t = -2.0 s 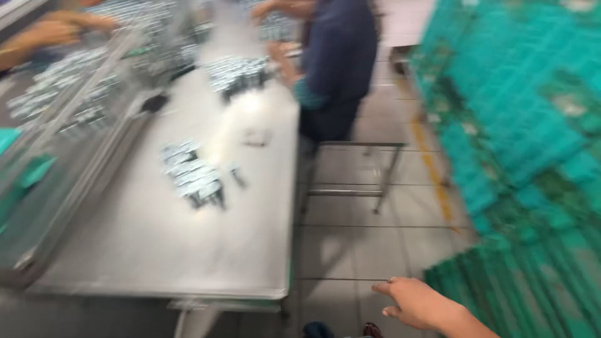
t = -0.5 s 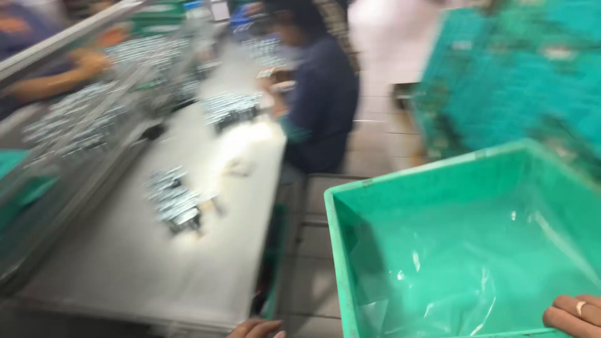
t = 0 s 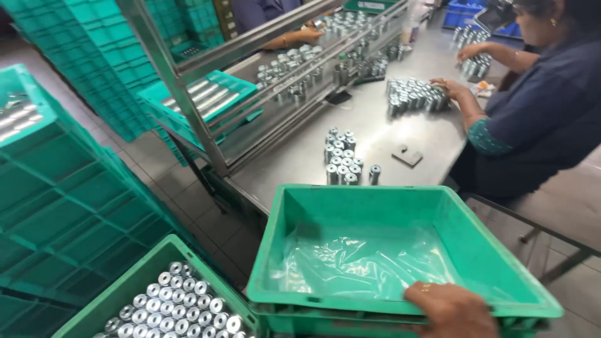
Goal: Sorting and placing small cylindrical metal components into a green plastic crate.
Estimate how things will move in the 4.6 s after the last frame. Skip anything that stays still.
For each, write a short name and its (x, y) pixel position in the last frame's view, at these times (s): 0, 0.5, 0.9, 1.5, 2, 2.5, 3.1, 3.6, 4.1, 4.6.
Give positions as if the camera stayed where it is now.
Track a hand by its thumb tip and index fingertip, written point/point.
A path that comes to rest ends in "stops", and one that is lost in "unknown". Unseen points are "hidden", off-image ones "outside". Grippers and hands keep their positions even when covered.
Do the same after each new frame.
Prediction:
green plastic crate with clear liner: (385, 253) (322, 234) (308, 229) (299, 215) (296, 194) (296, 198) (300, 196) (303, 178) stops
right hand: (421, 325)/(411, 292) (345, 306)/(340, 282) (497, 308)/(498, 304) (425, 188)/(421, 178) (375, 181)/(368, 169) (350, 134)/(348, 136) (335, 142)/(330, 140) (384, 176)/(359, 155) (384, 164)/(359, 155) (378, 170)/(360, 163)

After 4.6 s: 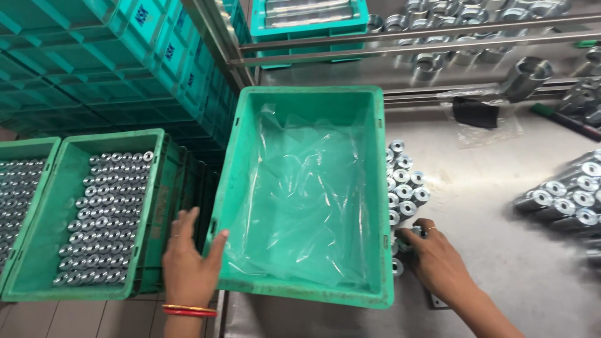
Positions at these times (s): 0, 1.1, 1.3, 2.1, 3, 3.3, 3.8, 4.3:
bunch of three metal cylinders: (406, 242) (335, 206) (335, 211) (331, 209) (333, 272) stops
left hand: (223, 232)/(193, 209) (335, 257)/(315, 231) (335, 255)/(312, 222) (333, 271)/(315, 268) (305, 317)/(307, 281) (301, 314)/(304, 274) (298, 316)/(286, 286) (304, 317)/(281, 288)
right hand: (409, 259)/(399, 230) (310, 205)/(314, 200) (311, 212)/(315, 205) (309, 214)/(312, 204) (364, 253)/(337, 227) (387, 272)/(390, 231) (390, 251)/(384, 231) (346, 220)/(344, 198)

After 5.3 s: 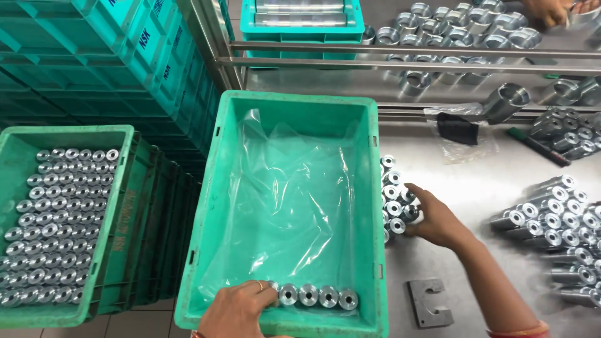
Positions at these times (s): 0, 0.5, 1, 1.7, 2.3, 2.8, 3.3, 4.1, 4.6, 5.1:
pair of metal cylinders: (408, 205) (412, 222) (352, 246) (248, 287) stops
bunch of three metal cylinders: hidden hidden hidden hidden (401, 175) (404, 189) (449, 227) (336, 264) (336, 277) (310, 269)
left hand: (284, 327)/(271, 300) (279, 301)/(257, 291) (220, 316)/(229, 276) (203, 305)/(217, 265) (232, 285)/(228, 270) stops
right hand: (406, 231)/(407, 185) (414, 233)/(408, 207) unknown

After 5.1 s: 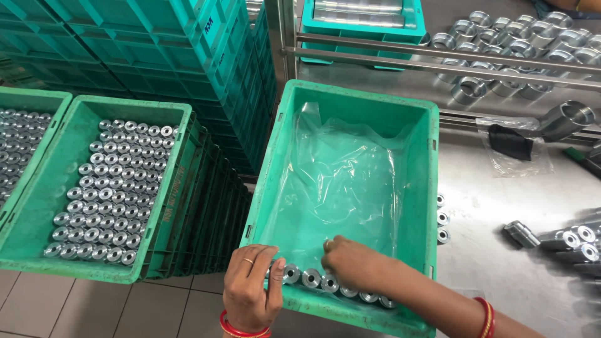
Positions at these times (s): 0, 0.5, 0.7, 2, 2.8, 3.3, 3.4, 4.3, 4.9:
bunch of three metal cylinders: (343, 261) (364, 271) stops
small metal cylinder: (521, 235) (521, 235) (521, 235) (547, 183) hidden hidden hidden hidden hidden
bunch of three metal cylinders: hidden hidden (442, 218) (442, 218) (448, 242) (510, 225) (472, 225) (300, 252) (308, 260)
left hand: (280, 258)/(275, 249) (281, 257)/(277, 248) (279, 257)/(275, 248) (275, 249)/(270, 245) (278, 250)/(273, 245) (280, 251)/(274, 244) (280, 250)/(274, 243) (281, 251)/(278, 243) (294, 263)/(299, 248)
right hand: (335, 266)/(332, 267) (398, 275)/(392, 270) (398, 280)/(392, 275) (510, 197)/(511, 181) (456, 250)/(438, 225) (497, 217)/(491, 205) (458, 215)/(450, 201) (301, 245)/(308, 250) (460, 249)/(460, 229)

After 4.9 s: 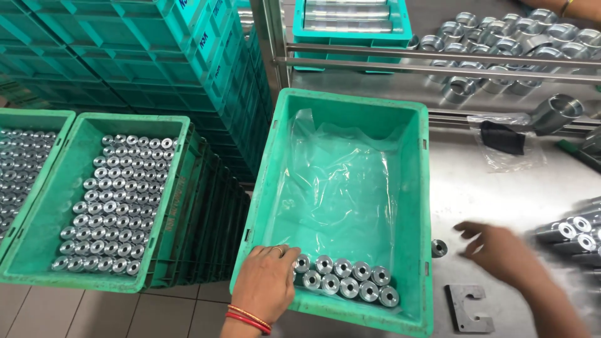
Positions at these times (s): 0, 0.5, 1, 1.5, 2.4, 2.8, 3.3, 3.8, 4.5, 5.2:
small metal cylinder: (439, 248) (469, 207) (266, 242) hidden hidden (269, 253) (269, 253) (269, 253) (269, 253) hidden
bunch of metal cylinders: hidden hidden hidden hidden (425, 226) (433, 229) (443, 232) (433, 216) (364, 253) (372, 262)
left hand: (290, 267)/(295, 252) (243, 258)/(252, 237) (242, 253)/(249, 230) (253, 254)/(259, 231) (316, 267)/(317, 254) (317, 267)/(319, 259) (319, 265)/(318, 260) (321, 267)/(321, 262) (321, 264)/(318, 264) outside
right hand: (454, 244)/(453, 224) (456, 220)/(461, 204) (272, 244)/(275, 238) (288, 246)/(303, 250) (408, 248)/(423, 195) (410, 218)/(419, 188) (443, 219)/(450, 211) (432, 209)/(425, 187) (340, 253)/(344, 244) (578, 322)/outside

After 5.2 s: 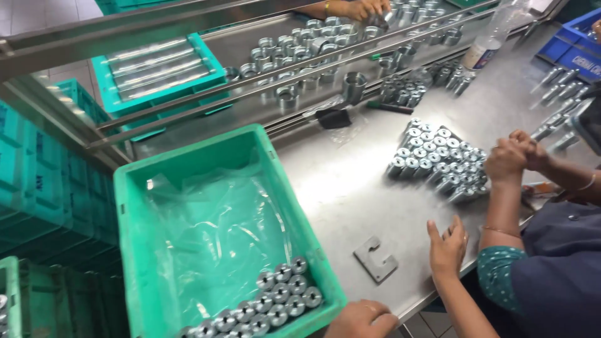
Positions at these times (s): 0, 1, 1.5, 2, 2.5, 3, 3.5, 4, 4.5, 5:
bunch of metal cylinders: (455, 186) (445, 181) (425, 194) (400, 194) stops
small metal cylinder: hidden hidden hidden (414, 217) (391, 245) (340, 206) stops
small metal cylinder: hidden hidden hidden (407, 202) (407, 202) (407, 212) (408, 221) (375, 231) (345, 223) (345, 223)
small metal cylinder: hidden hidden hidden (388, 207) (388, 207) (388, 207) (388, 207) (388, 207) (390, 217) (389, 253)
left hand: (380, 331)/(385, 320) (387, 277)/(370, 245) (387, 275)/(373, 243) (389, 277)/(374, 241) (389, 279)/(373, 243) (387, 284)/(372, 252) (388, 279)/(372, 244) (386, 291)/(371, 254) (388, 288)/(370, 252) (384, 284)/(371, 248)
right hand: (430, 219)/(452, 213) (464, 166)/(460, 167) (431, 186)/(435, 180) (402, 220)/(414, 210) (389, 248)/(392, 234) (403, 214)/(400, 194) (403, 226)/(408, 213) (389, 236)/(386, 216) (393, 224)/(394, 208) (388, 258)/(390, 240)

